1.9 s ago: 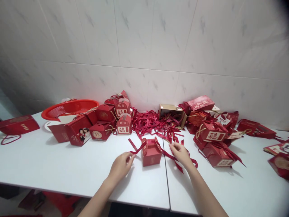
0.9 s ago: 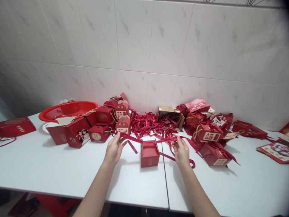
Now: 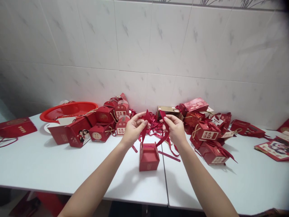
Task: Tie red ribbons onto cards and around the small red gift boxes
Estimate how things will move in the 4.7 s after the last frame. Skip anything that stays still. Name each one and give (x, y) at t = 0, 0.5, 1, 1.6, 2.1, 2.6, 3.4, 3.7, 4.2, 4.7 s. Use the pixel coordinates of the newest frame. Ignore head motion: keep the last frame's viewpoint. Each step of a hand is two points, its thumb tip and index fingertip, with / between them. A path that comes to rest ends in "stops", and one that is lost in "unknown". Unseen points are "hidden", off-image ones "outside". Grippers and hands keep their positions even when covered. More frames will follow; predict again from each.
small red gift box: (149, 157) (148, 157) (148, 157) (149, 157) (149, 157) (148, 157) (147, 162) (148, 164) (148, 167) (148, 164)
red satin ribbon: (149, 145) (148, 124) (146, 131) (148, 131) (148, 149) (147, 149) (146, 153) (146, 154) (148, 153) (149, 153)
left hand: (149, 121)/(147, 114) (151, 127)/(148, 114) (146, 125)/(147, 118) (138, 129)/(136, 119) (117, 155)/(119, 150) (143, 147)/(138, 149) (144, 153)/(148, 155) (142, 157)/(148, 153) (146, 156)/(149, 158) (144, 152)/(142, 158)
right hand: (163, 117)/(163, 117) (152, 124)/(150, 125) (154, 129)/(147, 133) (165, 129)/(163, 132) (177, 151)/(177, 153) (154, 147)/(154, 144) (148, 154)/(148, 158) (148, 156)/(148, 159) (151, 160)/(150, 160) (157, 154)/(158, 154)

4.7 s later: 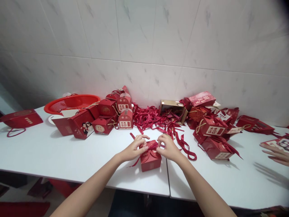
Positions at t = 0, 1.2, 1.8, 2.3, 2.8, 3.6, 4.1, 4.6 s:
small red gift box: (150, 157) (151, 157) (159, 152) (204, 108) (215, 128) stops
red satin ribbon: (152, 147) (150, 149) (158, 144) (210, 100) (209, 129) stops
small red gift box with cord handle: (126, 120) (126, 120) (126, 120) (126, 120) (126, 120) (127, 116) (137, 144) (140, 142)
left hand: (147, 146)/(144, 151) (144, 148)/(140, 150) (142, 142)/(141, 134) (141, 141)/(139, 136) (132, 138)/(130, 133) (131, 120)/(123, 114) (129, 141)/(127, 127) (147, 150)/(149, 140)
right hand: (159, 148)/(160, 148) (164, 150)/(165, 146) (161, 157)/(167, 134) (202, 108)/(217, 103) (191, 114)/(199, 106) (146, 154)/(143, 148) (170, 144)/(167, 143) (162, 145)/(158, 145)

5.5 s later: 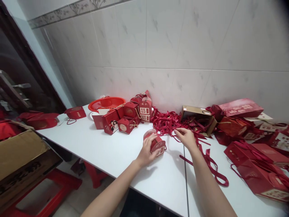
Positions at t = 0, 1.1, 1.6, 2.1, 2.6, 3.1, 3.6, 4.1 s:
red satin ribbon: (175, 135) (167, 153) (177, 142) (183, 147) (176, 152) (169, 156) (169, 158) (169, 159)
left hand: (159, 149)/(159, 138) (153, 150)/(146, 156) (151, 150)/(144, 156) (146, 144)/(153, 141) (154, 141)/(161, 139) (158, 142)/(161, 143) (159, 142)/(162, 141) (160, 142)/(163, 140)
right hand: (173, 130)/(173, 132) (183, 153)/(196, 160) (234, 122)/(232, 132) (207, 124)/(205, 116) (183, 132)/(185, 137) (168, 144)/(171, 147) (167, 143)/(169, 146) (168, 143)/(169, 146)

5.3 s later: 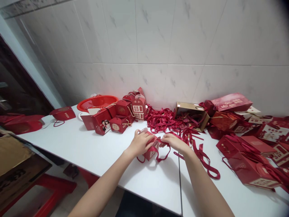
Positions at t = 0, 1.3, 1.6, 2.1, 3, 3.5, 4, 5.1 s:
small red gift box with cord handle: (151, 146) (149, 145) (150, 145) (152, 151) (155, 154) stops
red satin ribbon: (162, 158) (162, 142) (163, 142) (156, 147) (158, 149) (155, 141) (156, 142) (157, 146)
left hand: (153, 142)/(155, 138) (149, 131)/(143, 124) (150, 132)/(143, 125) (149, 137)/(146, 128) (149, 142)/(145, 132) (134, 141)/(133, 137) (147, 136)/(145, 138) (148, 141)/(146, 146)
right hand: (161, 140)/(162, 143) (178, 132)/(177, 132) (177, 130)/(178, 131) (153, 135)/(156, 136) (151, 139)/(153, 143) (160, 130)/(160, 130) (165, 142)/(166, 148) (168, 148)/(174, 155)

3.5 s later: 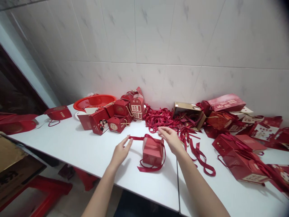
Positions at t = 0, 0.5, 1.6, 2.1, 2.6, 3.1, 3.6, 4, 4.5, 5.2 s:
small red gift box with cord handle: (153, 151) (151, 152) (151, 152) (150, 152) (154, 155) (154, 155) (154, 155) (154, 155) (154, 156) (155, 158)
red satin ribbon: (154, 140) (155, 141) (155, 146) (155, 146) (156, 148) (156, 147) (155, 143) stops
left hand: (132, 140)/(132, 137) (145, 136)/(144, 138) (147, 140)/(144, 145) (145, 140)/(141, 144) (141, 149)/(138, 153) (138, 151)/(136, 157) (132, 143)/(135, 139) (129, 138)/(129, 135) (126, 133)/(123, 136) (144, 116)/(145, 119)
right hand: (159, 129)/(158, 129) (163, 141)/(164, 147) (166, 147)/(172, 154) (166, 148)/(172, 153) (174, 148)/(179, 151) (174, 151)/(176, 157) (174, 146)/(174, 150) (183, 141)/(184, 142) (189, 137)/(189, 139) (180, 119)/(178, 121)

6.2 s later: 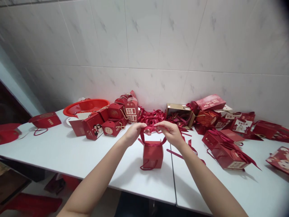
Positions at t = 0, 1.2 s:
red satin ribbon: (151, 130) (153, 147)
left hand: (149, 126)/(149, 132) (118, 154)/(118, 158)
right hand: (158, 127)/(154, 127) (185, 151)/(187, 156)

